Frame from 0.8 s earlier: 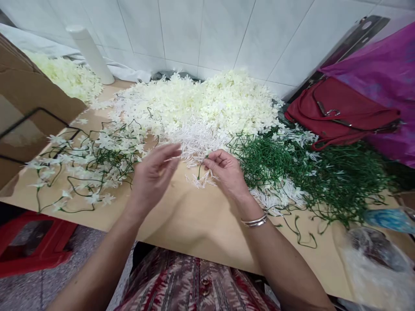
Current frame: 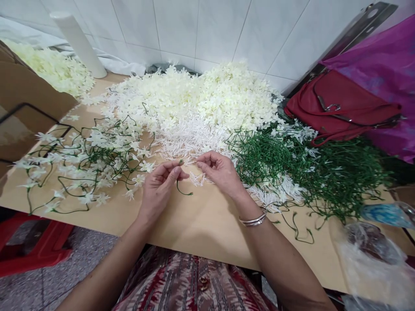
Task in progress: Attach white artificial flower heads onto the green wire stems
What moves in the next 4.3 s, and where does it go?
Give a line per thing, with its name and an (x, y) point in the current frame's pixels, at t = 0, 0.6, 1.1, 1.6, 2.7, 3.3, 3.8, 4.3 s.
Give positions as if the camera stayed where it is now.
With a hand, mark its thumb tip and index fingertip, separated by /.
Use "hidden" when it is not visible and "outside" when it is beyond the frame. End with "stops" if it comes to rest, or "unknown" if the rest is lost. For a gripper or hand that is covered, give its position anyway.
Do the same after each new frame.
white flower head: hidden (208, 154) (193, 163) stops
left hand: (181, 166)/(182, 162) (189, 176)/(190, 176) (186, 170)/(186, 164) (185, 168)/(184, 171) (190, 164)/(188, 165) (189, 167)/(187, 169) (192, 164)/(188, 161) (195, 163)/(189, 160)
right hand: (196, 164)/(197, 163) (206, 155)/(204, 149) (197, 161)/(198, 158) (204, 167)/(199, 168) (195, 163)/(195, 163) (192, 165)/(192, 166) (193, 163)/(190, 166) (195, 164)/(192, 162)

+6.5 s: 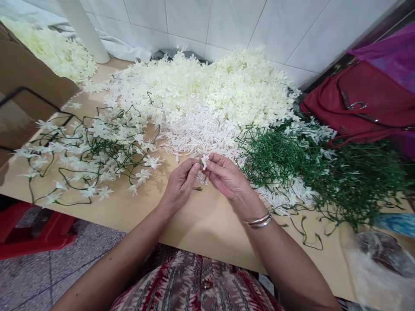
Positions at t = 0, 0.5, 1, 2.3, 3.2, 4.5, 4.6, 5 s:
green wire stem: (194, 176) (192, 175) (193, 178) (194, 185) (194, 185) (212, 194) (208, 191) (208, 191)
white flower head: (205, 161) (202, 161) (203, 162) (207, 168) (206, 168) (230, 202) stops
left hand: (200, 164)/(204, 172) (197, 163)/(201, 173) (198, 164)/(202, 173) (203, 170)/(202, 180) (202, 170)/(199, 182) (202, 199)/(220, 189) (200, 188)/(213, 176) (194, 144)/(197, 130)
right hand: (204, 162)/(206, 161) (199, 164)/(200, 161) (202, 165)/(203, 159) (205, 170)/(208, 168) (205, 169)/(210, 169) (221, 161)/(216, 163) (221, 157)/(217, 159) (214, 158)/(212, 159)

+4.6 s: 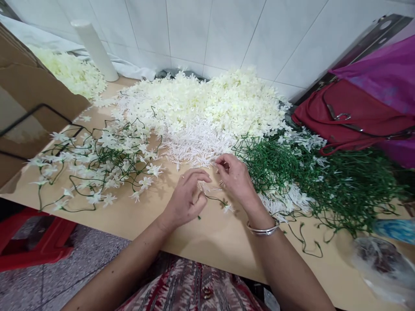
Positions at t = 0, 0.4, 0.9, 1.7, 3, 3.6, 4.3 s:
handful of cream flower petals: hidden hidden (178, 102) (196, 150) (194, 147) stops
white flower head: hidden hidden hidden hidden (199, 163) (202, 168) (200, 173)
left hand: (199, 194)/(211, 183) (193, 153)/(196, 139) (194, 111)/(182, 87) (203, 167)/(207, 151) (203, 162)/(197, 162) (203, 171)/(198, 177) (201, 173)/(198, 180)
right hand: (219, 165)/(215, 166) (213, 165)/(210, 166) (213, 166)/(210, 168) (222, 158)/(216, 157) (214, 159)/(211, 157) (205, 170)/(204, 161) (202, 173)/(196, 167)

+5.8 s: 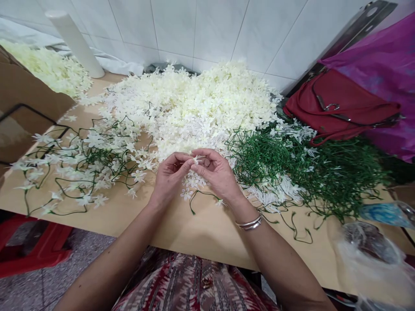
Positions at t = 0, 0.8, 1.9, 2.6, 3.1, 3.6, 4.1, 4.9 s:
green wire stem: (198, 192) (204, 195) (202, 176) (195, 179) (194, 183) (193, 183) (193, 184) (163, 160)
white flower head: (221, 202) (221, 202) (186, 197) (184, 195) (184, 196) (183, 197) (184, 196) hidden
white flower head: (196, 161) (214, 150) (210, 152) (197, 169) (195, 174) (195, 170) (195, 170) (159, 144)
left hand: (196, 160)/(192, 161) (212, 188)/(213, 187) (196, 177)/(197, 178) (193, 168)/(191, 171) (194, 170)/(191, 175) (194, 168)/(192, 170) (194, 169)/(192, 173) (155, 150)/(168, 150)
right hand: (191, 165)/(194, 153) (213, 149)/(218, 149) (210, 151)/(214, 151) (195, 171)/(198, 168) (198, 172)/(195, 173) (195, 169)/(196, 168) (195, 170)/(197, 169) (206, 152)/(208, 150)

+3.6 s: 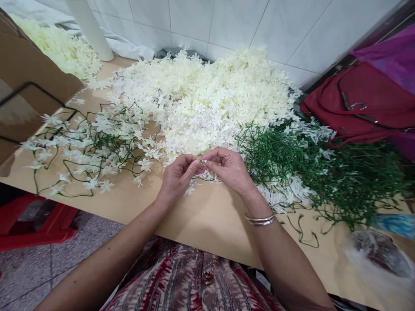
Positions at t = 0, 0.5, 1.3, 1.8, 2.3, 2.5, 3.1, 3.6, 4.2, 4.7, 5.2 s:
green wire stem: (200, 176) (200, 177) (170, 150) (162, 152) (177, 158) (179, 160) (173, 171) (168, 182) stops
white flower head: (203, 162) (203, 163) (168, 133) (156, 144) (182, 139) (186, 137) hidden hidden hidden hidden hidden
left hand: (203, 161)/(200, 162) (203, 162)/(200, 166) (164, 139)/(177, 140) (169, 144)/(177, 133) (192, 136)/(192, 128) (197, 131)/(198, 123) (182, 118)/(188, 121) (144, 115)/(179, 126) (191, 143)/(191, 139) (221, 141)/(228, 135) (212, 149)/(217, 151)
right hand: (203, 162)/(204, 161) (203, 163)/(205, 162) (217, 145)/(219, 143) (208, 156)/(208, 155) (189, 181)/(187, 177) (215, 166)/(211, 165) (222, 176)/(216, 178) (254, 150)/(250, 147) (256, 132)/(254, 132) (283, 120)/(280, 120) (275, 149)/(273, 148)

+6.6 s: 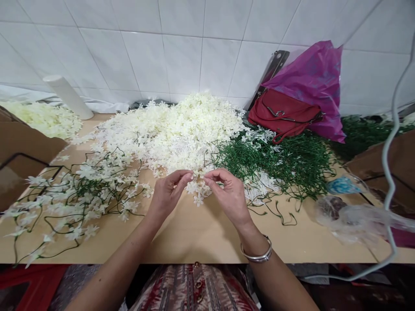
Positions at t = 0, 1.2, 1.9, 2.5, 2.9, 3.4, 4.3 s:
white flower head: (196, 176) (198, 182) (197, 187) (200, 186) (201, 186) (199, 188) (209, 182)
left hand: (192, 176)/(193, 174) (199, 182)/(198, 180) (197, 187)/(198, 186) (174, 161)/(175, 159) (178, 145)/(180, 142) (194, 158)/(197, 158) (192, 169)/(193, 170)
right hand: (206, 178)/(204, 179) (202, 185)/(203, 178) (200, 186)/(198, 189) (202, 185)/(204, 187) (202, 184)/(202, 186) (202, 186)/(200, 188) (208, 181)/(209, 180)

